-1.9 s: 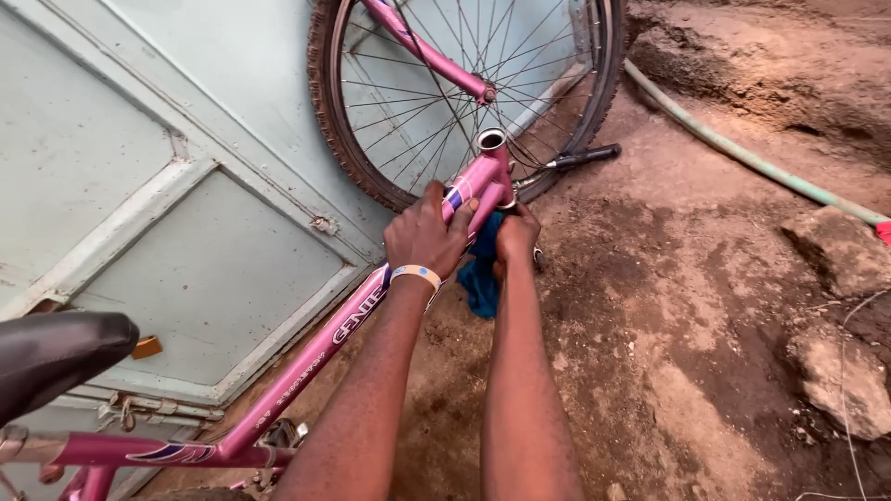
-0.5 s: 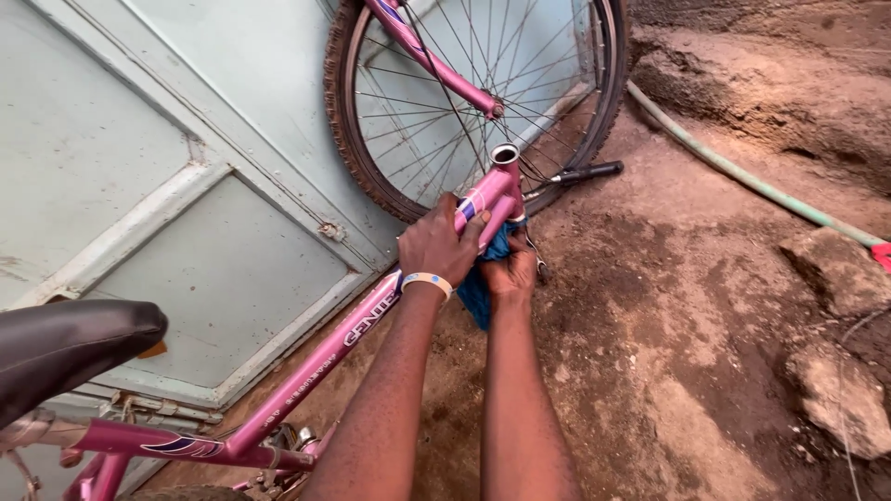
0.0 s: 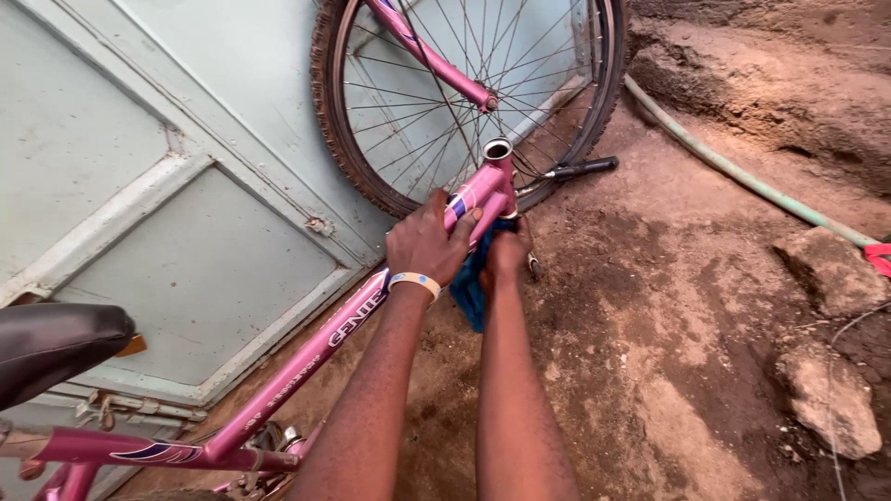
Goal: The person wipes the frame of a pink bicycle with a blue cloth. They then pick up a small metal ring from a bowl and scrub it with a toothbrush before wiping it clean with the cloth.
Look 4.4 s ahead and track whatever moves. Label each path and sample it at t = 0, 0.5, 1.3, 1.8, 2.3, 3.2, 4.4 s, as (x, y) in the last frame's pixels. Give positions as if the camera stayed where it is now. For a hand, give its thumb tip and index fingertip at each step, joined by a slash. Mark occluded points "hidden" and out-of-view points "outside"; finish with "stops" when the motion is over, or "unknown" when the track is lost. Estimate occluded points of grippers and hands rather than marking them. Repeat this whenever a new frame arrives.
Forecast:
blue cloth: (472, 278) (482, 272) (502, 261) (474, 271) (499, 265) (476, 268) (480, 281)
right hand: (490, 227)/(504, 198) (507, 213)/(503, 208) (495, 212)/(512, 201) (495, 227)/(506, 206) (490, 222)/(509, 201) (493, 217)/(492, 214) (502, 225)/(503, 214)

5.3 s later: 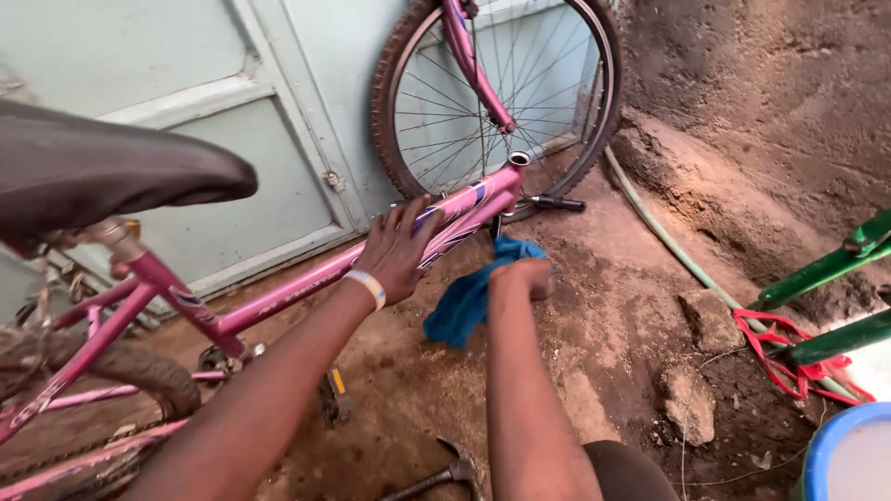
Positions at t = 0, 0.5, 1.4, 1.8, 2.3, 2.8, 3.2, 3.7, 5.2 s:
blue cloth: (472, 291) (498, 293) (504, 305) (471, 285) (501, 275) (490, 292) (496, 285) (482, 295) (481, 275)
left hand: (421, 273)/(437, 212) (356, 298)/(349, 264) (356, 332)/(330, 261) (350, 334)/(323, 264) (344, 329)/(306, 257) (346, 330)/(315, 262) (346, 329)/(310, 259) (347, 326)/(320, 257) (344, 333)/(323, 264)
right hand: (545, 262)/(547, 264) (525, 263)/(527, 259) (471, 232)/(506, 210) (506, 229)/(524, 201) (492, 232)/(517, 199) (478, 232)/(501, 206) (482, 209)/(509, 186) (486, 222)/(484, 213) (487, 230)/(502, 220)

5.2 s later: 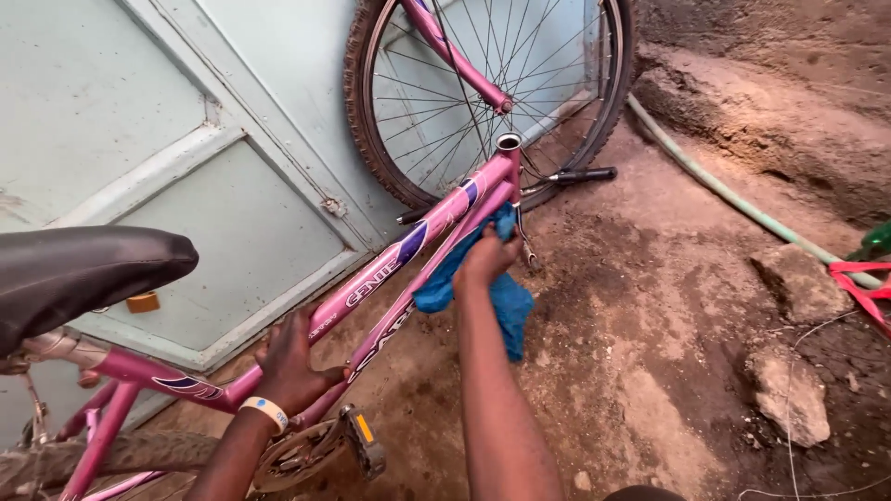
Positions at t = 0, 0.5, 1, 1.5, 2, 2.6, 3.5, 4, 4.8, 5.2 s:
blue cloth: (490, 285) (501, 303) (495, 251) (532, 259) (534, 228) (517, 269) (525, 238) (513, 245) (492, 264) (497, 236)
right hand: (487, 234)/(502, 219) (488, 211)/(518, 212) (545, 173)/(526, 172) (535, 156)/(503, 177) (506, 149)/(527, 132) (491, 172)/(482, 161) (581, 143)/(585, 138) (549, 139)/(549, 165) (532, 220)/(525, 215) (540, 200)/(516, 201)

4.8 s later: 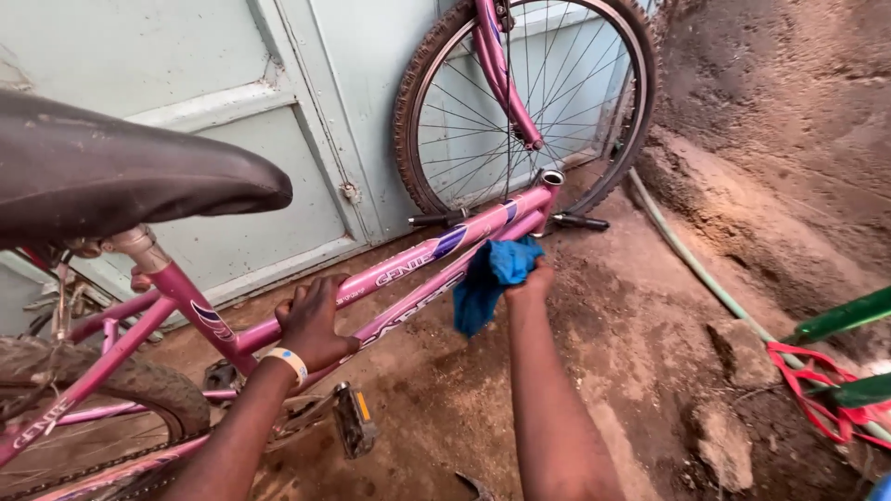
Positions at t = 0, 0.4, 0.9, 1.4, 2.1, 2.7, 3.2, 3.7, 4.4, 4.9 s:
blue cloth: (490, 278) (506, 253) (439, 320) (416, 326) (431, 331) (444, 358) (479, 324) (458, 327) (459, 361) (459, 326)
left hand: (355, 344)/(344, 280) (351, 346)/(344, 283) (360, 338)/(340, 273) (364, 313)/(343, 264) (391, 286)/(432, 302) (402, 304)/(426, 325) (472, 329)/(449, 302) (438, 309)/(424, 312) (433, 303)/(440, 301) (436, 321)/(435, 311)
right hand: (536, 247)/(529, 241) (553, 230)/(528, 227) (465, 291)/(456, 296) (456, 274)/(456, 279) (399, 312)/(410, 306) (413, 356)/(455, 303) (510, 278)/(488, 293) (479, 286)/(478, 301) (466, 296)/(474, 286) (470, 294)/(479, 288)

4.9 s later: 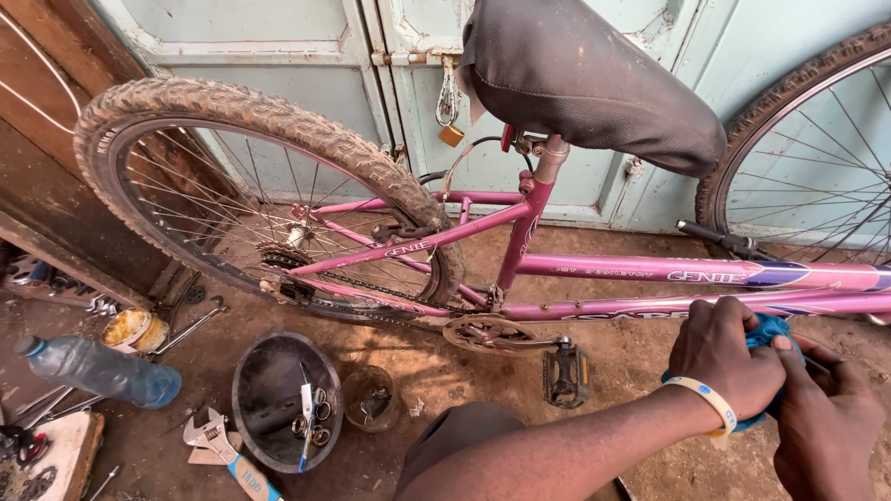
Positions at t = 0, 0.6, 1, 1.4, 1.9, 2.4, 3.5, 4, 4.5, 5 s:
blue cloth: (759, 362) (745, 378) (719, 390) (696, 428) (678, 338) (803, 356) (696, 301) (736, 339) (802, 403) (802, 344)
left hand: (766, 348)/(753, 334) (757, 350)/(750, 339) (744, 345)/(738, 334) (760, 334)/(749, 339) (616, 255)/(619, 247) (744, 344)/(759, 332) (697, 261)/(683, 260) (782, 345)/(716, 304) (834, 342)/(770, 325) (851, 342)/(793, 323)
right hand: (781, 337)/(789, 336) (774, 342)/(775, 343) (756, 330)/(764, 326) (777, 316)/(750, 329) (678, 355)/(685, 365) (760, 339)/(814, 339) (783, 335)/(751, 291) (731, 358)/(765, 304) (793, 355)/(824, 354) (784, 354)/(798, 357)

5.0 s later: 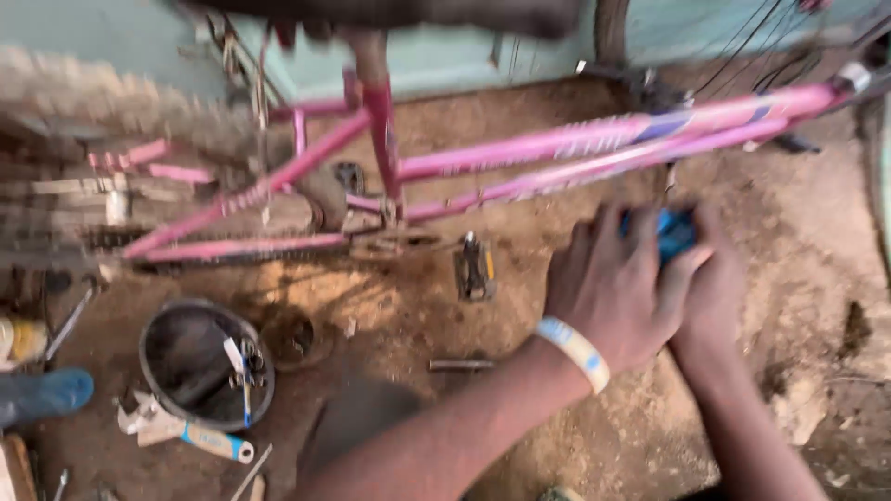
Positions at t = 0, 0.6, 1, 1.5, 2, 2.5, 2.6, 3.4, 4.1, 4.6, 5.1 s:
blue cloth: (665, 234) (527, 377) outside outside outside outside outside outside outside outside outside
left hand: (699, 250)/(655, 220) (504, 310)/(519, 319) outside outside outside outside outside outside outside outside outside
right hand: (655, 236)/(667, 236) (651, 341)/(587, 334) (543, 490)/outside outside outside outside outside outside outside outside outside

